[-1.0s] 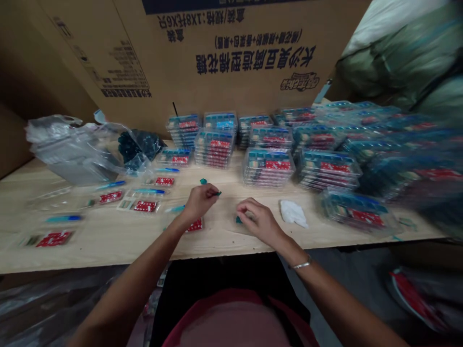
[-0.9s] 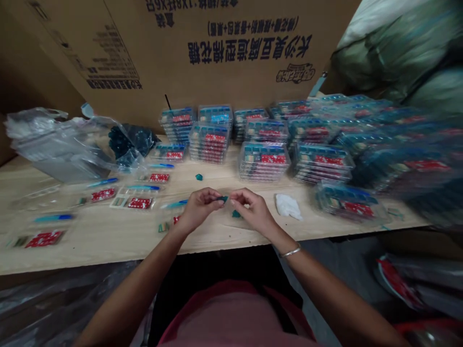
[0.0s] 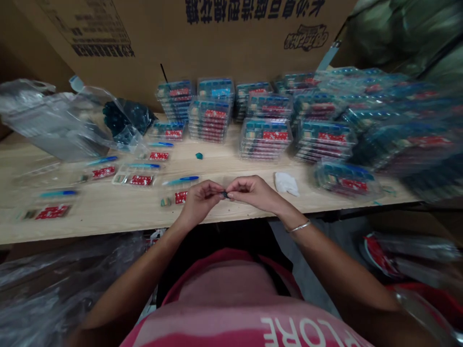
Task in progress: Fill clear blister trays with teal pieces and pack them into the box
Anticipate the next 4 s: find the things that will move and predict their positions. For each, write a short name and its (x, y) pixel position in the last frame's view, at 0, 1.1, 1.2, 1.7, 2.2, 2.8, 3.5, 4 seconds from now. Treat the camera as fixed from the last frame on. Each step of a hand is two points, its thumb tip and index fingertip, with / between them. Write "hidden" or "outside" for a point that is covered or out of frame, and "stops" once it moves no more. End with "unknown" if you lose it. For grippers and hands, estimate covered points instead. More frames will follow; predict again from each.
crumpled white tissue: (287, 183) (287, 183) (287, 183) (287, 183) (287, 183) (285, 180) (269, 200) (280, 179)
small teal piece: (225, 194) (225, 220) (227, 224) (228, 212) (227, 189) stops
left hand: (228, 197)/(223, 192) (227, 222)/(222, 213) (228, 224)/(222, 217) (227, 216)/(226, 209) (226, 209)/(231, 204) (228, 208)/(231, 203) (273, 188)/(267, 194) (245, 216)/(241, 209)
right hand: (227, 197)/(227, 195) (227, 224)/(228, 217) (228, 226)/(230, 218) (229, 213)/(233, 211) (226, 191)/(226, 191) (278, 198)/(274, 189) (267, 197)/(266, 198) (279, 188)/(275, 179)

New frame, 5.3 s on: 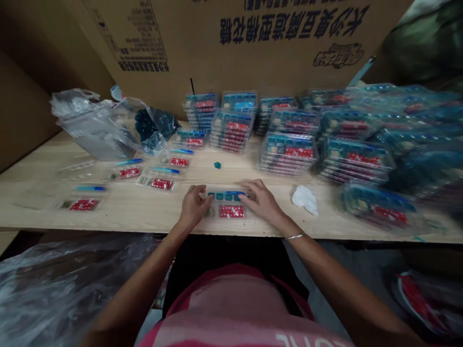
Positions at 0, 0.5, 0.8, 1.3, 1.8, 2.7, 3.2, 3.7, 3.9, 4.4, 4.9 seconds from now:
clear blister tray with blue pen and red packet: (227, 204) (221, 204) (220, 204) (219, 200) (218, 196) (191, 162) (184, 141) (188, 138) stops
clear blister tray with blue pen and red packet: (160, 179) (160, 179) (160, 179) (160, 179) (160, 179) (161, 181) (163, 185) (161, 195) (169, 206) (204, 207) (142, 202)
clear blister tray with blue pen and red packet: (179, 159) (179, 159) (179, 159) (179, 159) (179, 159) (179, 159) (179, 159) (180, 167) (187, 173) (164, 174) (164, 174)
clear plastic blister shell: (229, 200) (221, 199) (220, 199) (219, 196) (218, 194) (192, 161) (184, 141) (188, 139) stops
small teal piece: (217, 165) (217, 165) (217, 165) (217, 165) (217, 165) (217, 165) (217, 165) (217, 165) (217, 165) (228, 169) (228, 192)
right hand: (242, 194)/(241, 183) (224, 209)/(223, 188) (223, 214)/(220, 192) unknown

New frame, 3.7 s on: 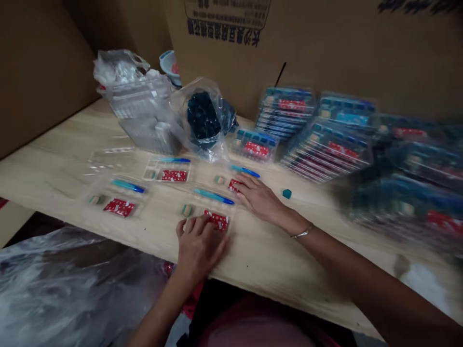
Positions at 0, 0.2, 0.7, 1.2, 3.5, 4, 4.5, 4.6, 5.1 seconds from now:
clear blister tray with blue pen and red packet: (209, 213) (220, 233) (268, 251) (193, 225) stops
clear blister tray with blue pen and red packet: (237, 181) (248, 195) (221, 188) stops
clear plastic blister shell: hidden hidden hidden hidden (60, 196) (57, 205) (109, 252) (226, 262) (336, 292)
small teal piece: (287, 194) (287, 194) (303, 202) (326, 255) hidden hidden (310, 228) (325, 232) (370, 313)
left hand: (225, 235)/(218, 230) (237, 262)/(230, 256) (289, 286)/(281, 275) (335, 264)/(324, 251) (73, 188)/(73, 184) (51, 198)/(15, 200) (112, 233)/(103, 219) (206, 250)/(202, 228) (357, 328)/(363, 309)
right hand: (237, 194)/(228, 187) (250, 211)/(240, 200) (307, 208)/(296, 201) (333, 268)/(324, 250) unknown

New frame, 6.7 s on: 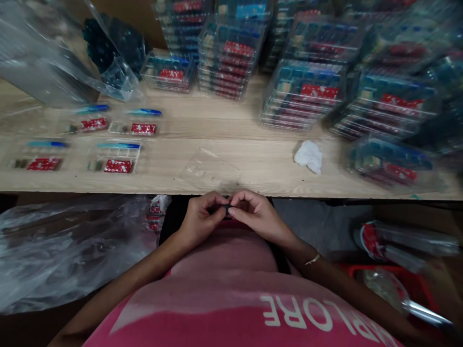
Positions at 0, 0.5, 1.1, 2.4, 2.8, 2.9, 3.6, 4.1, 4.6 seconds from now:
crumpled white tissue: (309, 156) (309, 156) (309, 156) (309, 156) (309, 156) (309, 156) (235, 133) (238, 121) hidden
small teal piece: (228, 207) (229, 186) (228, 174) stops
handful of teal pieces: hidden hidden hidden hidden hidden (98, 62) (106, 38) (199, 130) (199, 130)
left hand: (227, 208)/(229, 207) (216, 190)/(211, 184) (220, 185)/(215, 178) (117, 71)/(111, 71) (111, 75)/(106, 66) (111, 74)/(106, 65) (130, 48)/(118, 42) (183, 126)/(187, 119) (182, 144)/(185, 141)
right hand: (229, 212)/(233, 208) (229, 186)/(224, 185) (291, 157)/(284, 157) unknown

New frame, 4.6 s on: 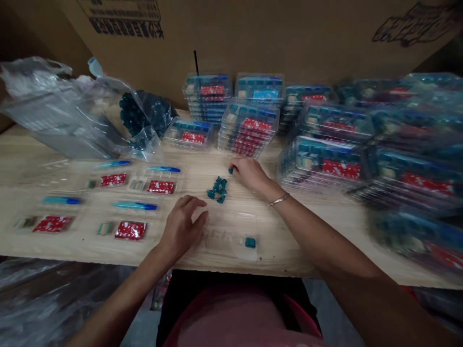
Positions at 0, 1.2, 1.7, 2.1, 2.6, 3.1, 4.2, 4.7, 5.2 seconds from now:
small teal piece: (231, 171) (242, 291) (241, 241) (239, 235) stops
small teal piece: hidden hidden hidden hidden (226, 200) (230, 224) (259, 253) (269, 262) (276, 263)
left hand: (204, 211)/(207, 208) (236, 291)/(248, 282) (230, 257)/(233, 251) (227, 255)/(230, 255) (226, 256)/(231, 254) (235, 232)/(230, 224) (272, 264)/(266, 258) (283, 273)/(265, 263) (293, 281)/(274, 266)
right hand: (238, 171)/(230, 172) (245, 299)/(239, 286) (247, 253)/(244, 256) (241, 232)/(235, 234) (232, 204)/(228, 207) (235, 228)/(232, 227) (316, 247)/(312, 238) (311, 230)/(299, 225) (287, 288)/(283, 268)

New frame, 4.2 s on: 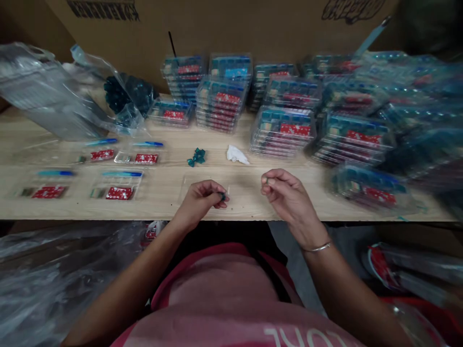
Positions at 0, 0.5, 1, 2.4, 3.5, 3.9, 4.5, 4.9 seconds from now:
small teal piece: (223, 197) (231, 203) (235, 202) (205, 193) stops
small teal piece: hidden hidden hidden (186, 165) (191, 162) (185, 153) (186, 154) (189, 156)
left hand: (229, 198)/(226, 196) (236, 202)/(226, 201) (241, 203)/(232, 202) (194, 204)/(195, 204) (189, 165)/(190, 163) (187, 156)/(189, 152) (190, 158)/(191, 153) (192, 162)/(196, 152)
right hand: (263, 184)/(262, 180) (272, 185)/(263, 183) (237, 209)/(238, 202) (204, 192)/(203, 194) (195, 164)/(189, 166) (189, 154)/(191, 154) (192, 155)/(189, 158) (195, 159)/(195, 165)

